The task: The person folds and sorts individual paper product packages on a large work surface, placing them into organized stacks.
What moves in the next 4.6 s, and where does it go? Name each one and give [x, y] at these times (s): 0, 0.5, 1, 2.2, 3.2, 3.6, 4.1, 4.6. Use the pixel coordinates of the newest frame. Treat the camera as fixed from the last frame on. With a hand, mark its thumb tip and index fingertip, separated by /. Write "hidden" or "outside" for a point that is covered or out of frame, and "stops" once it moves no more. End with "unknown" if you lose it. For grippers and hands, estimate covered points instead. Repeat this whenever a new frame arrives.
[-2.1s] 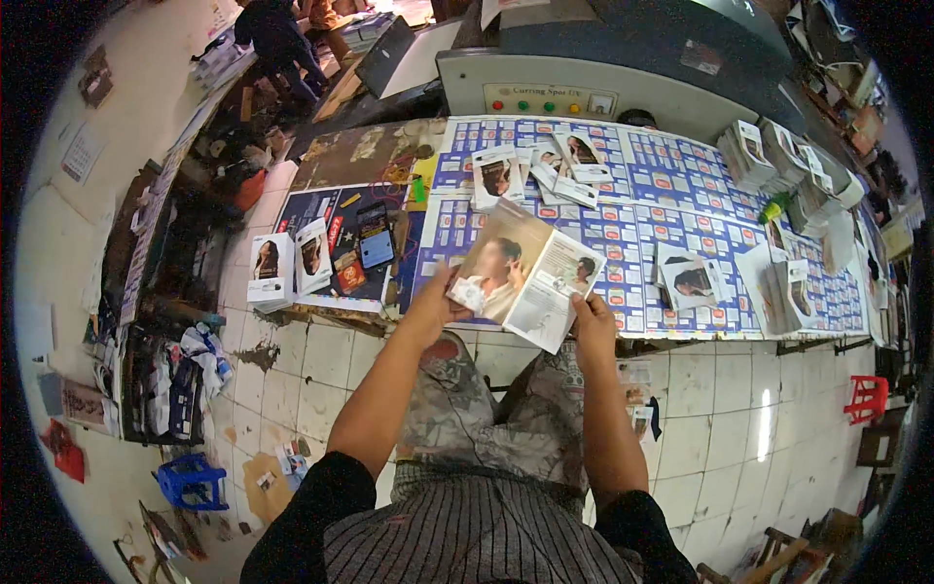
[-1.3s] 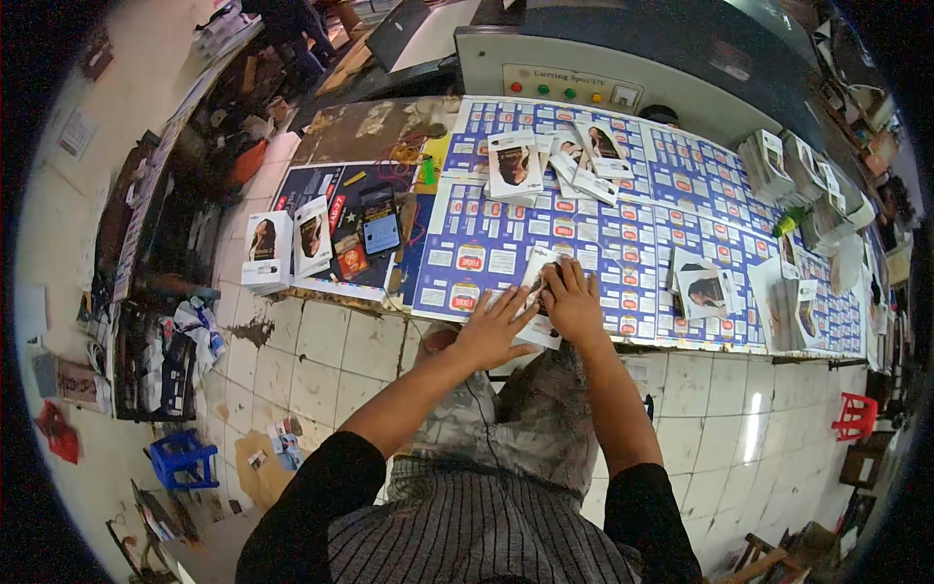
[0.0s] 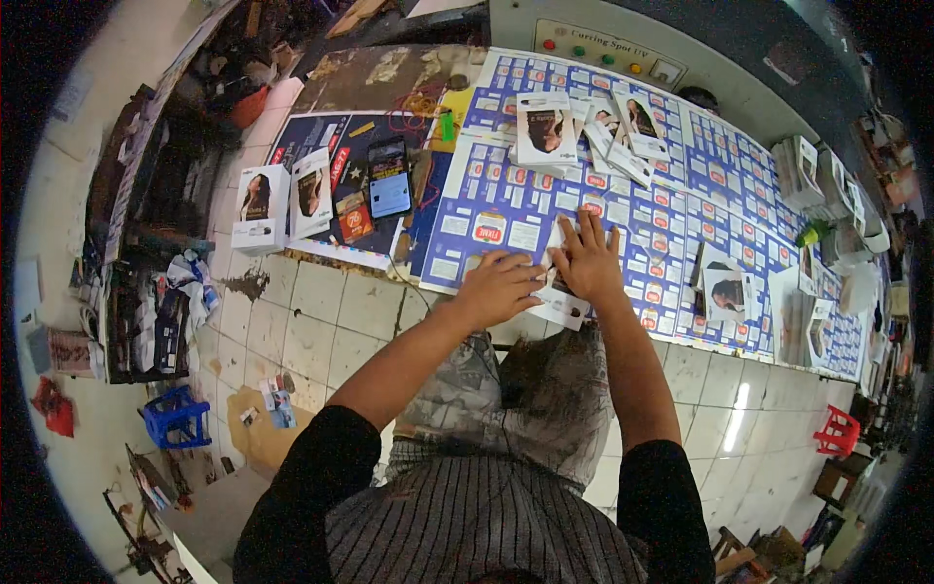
folded white brochure with a woman's portrait: [569, 277] [564, 287] [566, 273] [569, 271] [704, 210] [646, 156] stops
folded white brochure with a woman's portrait: [728, 295] [728, 295] [728, 295] [728, 295] [728, 295] [728, 295] [726, 302] [538, 345]
left hand: [536, 303]/[541, 279] [546, 291]/[559, 243] [543, 287]/[557, 238] [561, 277]/[565, 238] [528, 248]/[520, 216] [523, 252]/[516, 224] [528, 254]/[521, 226] [503, 267]/[564, 293]
right hand: [555, 247]/[567, 214] [567, 246]/[576, 215] [629, 247]/[647, 221] [554, 324]/[549, 288] [701, 239]/[713, 199] [659, 217]/[683, 204] [720, 300]/[736, 321] [576, 366]/[566, 354]

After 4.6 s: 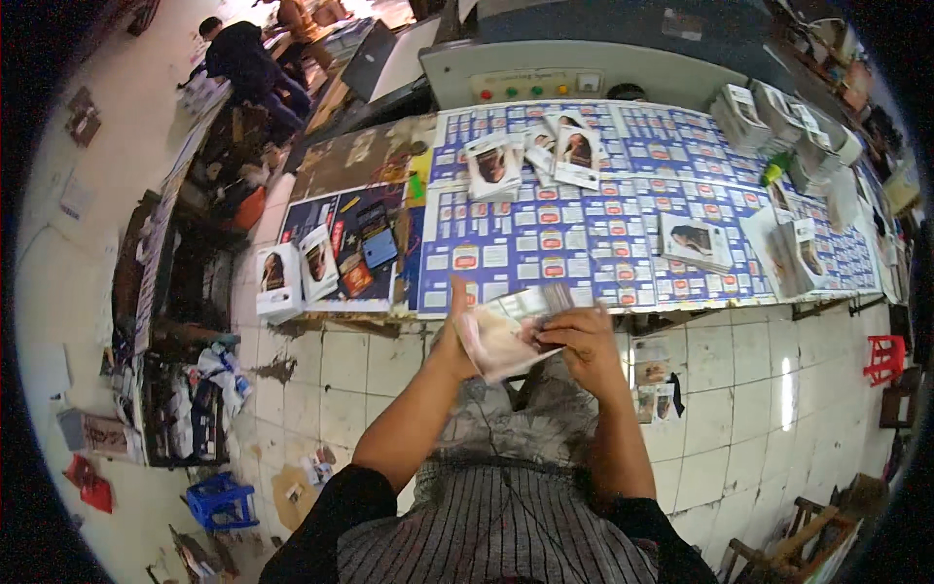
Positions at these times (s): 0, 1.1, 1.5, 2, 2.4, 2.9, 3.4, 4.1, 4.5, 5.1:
folded white brochure with a woman's portrait: [511, 330] [515, 308] [520, 328] [516, 331] [530, 308] [523, 281] [533, 280] [490, 276] stops
left hand: [465, 273]/[528, 286] [510, 328]/[510, 319] [520, 328]/[517, 308] [521, 335]/[522, 318] [485, 310]/[492, 299] [444, 280]/[425, 261] [540, 305]/[536, 266] [508, 280]/[509, 253] [519, 299]/[515, 258] [525, 303]/[523, 261]
right hand: [556, 345]/[541, 334] [513, 359]/[532, 315] [525, 352]/[525, 326] [529, 353]/[526, 333] [595, 308]/[592, 310] [627, 269]/[629, 268] [622, 271]/[627, 263] [530, 288]/[532, 257] [534, 287]/[536, 255] [540, 292]/[540, 254]

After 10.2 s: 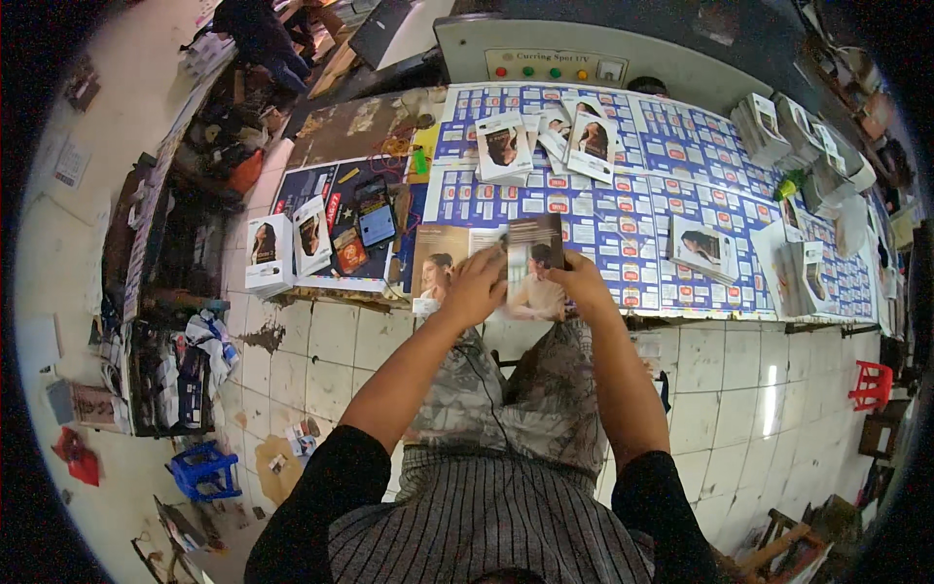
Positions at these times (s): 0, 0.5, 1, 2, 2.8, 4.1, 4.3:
folded white brochure with a woman's portrait: [490, 272] [530, 234] [530, 257] [520, 226] [512, 265] stops
left hand: [502, 280]/[501, 250] [451, 245]/[452, 207] [460, 262]/[458, 240] [421, 209]/[410, 196] [509, 287]/[509, 252] [508, 278]/[503, 242] [509, 280]/[506, 243]
right hand: [544, 268]/[551, 246] [591, 262]/[575, 251] [601, 258]/[592, 249] [593, 262]/[585, 257] [526, 274]/[533, 234] [536, 275]/[542, 238] [533, 270]/[554, 231]

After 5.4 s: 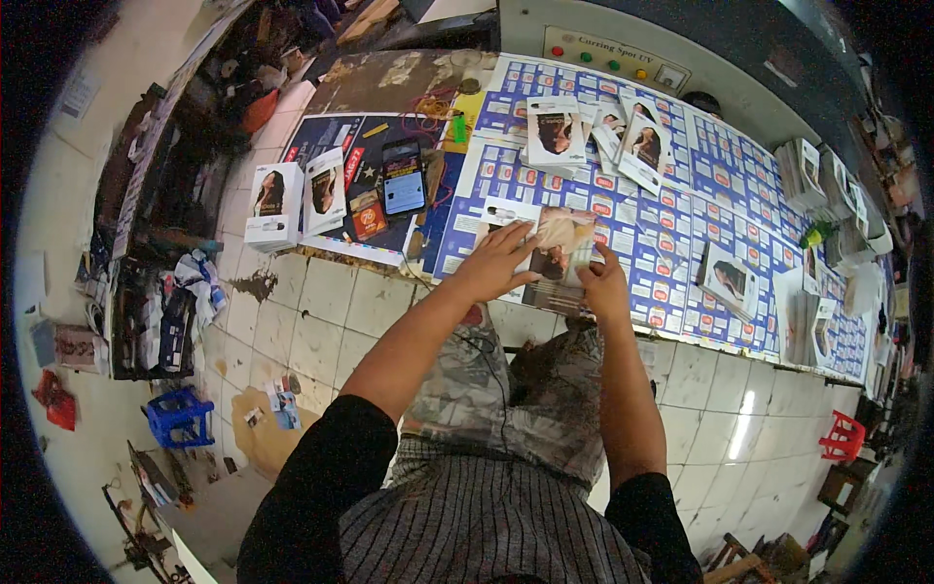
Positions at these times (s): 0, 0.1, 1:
right hand: [577, 265]/[594, 242] [579, 263]/[598, 236] [548, 235]/[550, 211]

